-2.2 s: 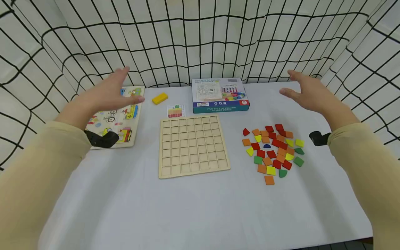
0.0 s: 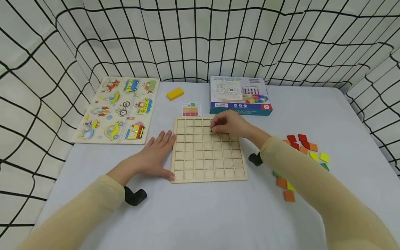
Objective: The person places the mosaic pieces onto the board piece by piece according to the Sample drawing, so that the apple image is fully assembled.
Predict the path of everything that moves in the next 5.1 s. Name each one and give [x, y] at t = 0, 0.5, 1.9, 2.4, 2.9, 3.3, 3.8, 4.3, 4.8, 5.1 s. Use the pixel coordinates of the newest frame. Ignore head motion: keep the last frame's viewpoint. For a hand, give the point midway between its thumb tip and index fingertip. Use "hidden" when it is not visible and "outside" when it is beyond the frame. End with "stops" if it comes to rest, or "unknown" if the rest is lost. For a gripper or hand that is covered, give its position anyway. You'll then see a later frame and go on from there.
blue semicircle tile: [212, 131] [200, 130] stops
green quarter-circle tile: [305, 189] [305, 189] [305, 189] [305, 189] [305, 189] [305, 189] [305, 189] [306, 190] [304, 189] [264, 157]
right hand: [204, 129] [192, 126] [199, 131] [253, 134] [270, 147] [268, 149] [273, 171] [293, 192] [291, 189] [255, 154]

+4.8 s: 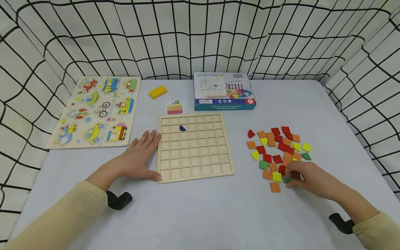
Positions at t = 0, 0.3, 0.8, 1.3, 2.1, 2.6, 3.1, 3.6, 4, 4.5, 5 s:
green quarter-circle tile: [288, 180] [249, 151] [194, 121] stops
green square tile: [305, 168] [305, 168] [305, 168] [305, 168] [305, 168] [305, 168] [304, 168] [302, 160] [230, 132] [201, 119] [200, 120]
right hand: [276, 181] [240, 149] [189, 119] [184, 120] [248, 124] [293, 150] [297, 168] [291, 161] [224, 130] [194, 117] [192, 118]

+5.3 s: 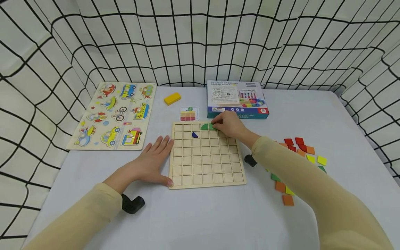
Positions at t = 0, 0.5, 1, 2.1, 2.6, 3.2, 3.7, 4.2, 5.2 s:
green quarter-circle tile: [321, 169] [321, 169] [321, 169] [323, 170] [272, 142] [220, 134] [212, 133] stops
right hand: [204, 125] [214, 125] [271, 141] [310, 171] [259, 142] [214, 131] [207, 132] [208, 133] [266, 172]

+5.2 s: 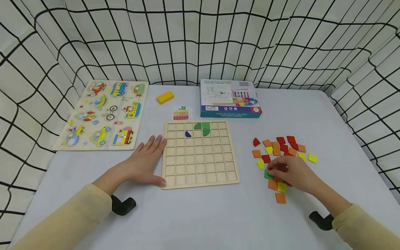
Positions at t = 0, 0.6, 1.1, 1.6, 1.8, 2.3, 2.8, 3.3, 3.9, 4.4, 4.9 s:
green square tile: [268, 174] [268, 173] [245, 151] [205, 131] [198, 132] stops
right hand: [259, 171] [256, 176] [236, 151] [198, 130] [192, 130] [190, 132] [212, 129] [257, 138] [254, 147] [251, 150] [256, 147]

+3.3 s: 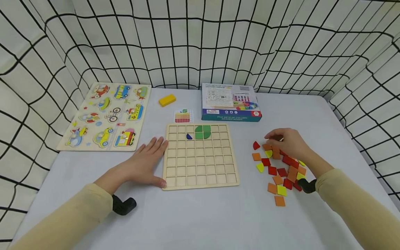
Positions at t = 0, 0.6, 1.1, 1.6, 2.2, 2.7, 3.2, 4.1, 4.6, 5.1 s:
yellow quarter-circle tile: [260, 167] [260, 167] [260, 167] [260, 167] [261, 168] [237, 154] [193, 145] [172, 145] stops
right hand: [257, 141] [254, 150] [251, 153] [255, 150] [249, 170] [229, 152] [186, 144] [165, 143] [166, 141] [226, 139]

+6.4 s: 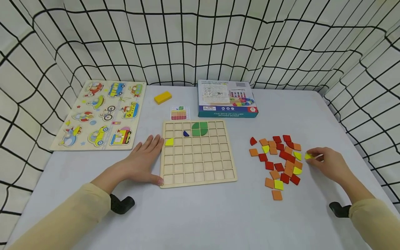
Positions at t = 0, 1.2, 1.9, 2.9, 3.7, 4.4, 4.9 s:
yellow square tile: [308, 156] [217, 137] [179, 141] stops
yellow quarter-circle tile: [266, 149] [266, 149] [266, 149] hidden [266, 150] [251, 140] [212, 135]
right hand: [298, 157] [210, 135] [173, 140] [212, 129] [255, 150] [240, 138] [206, 136]

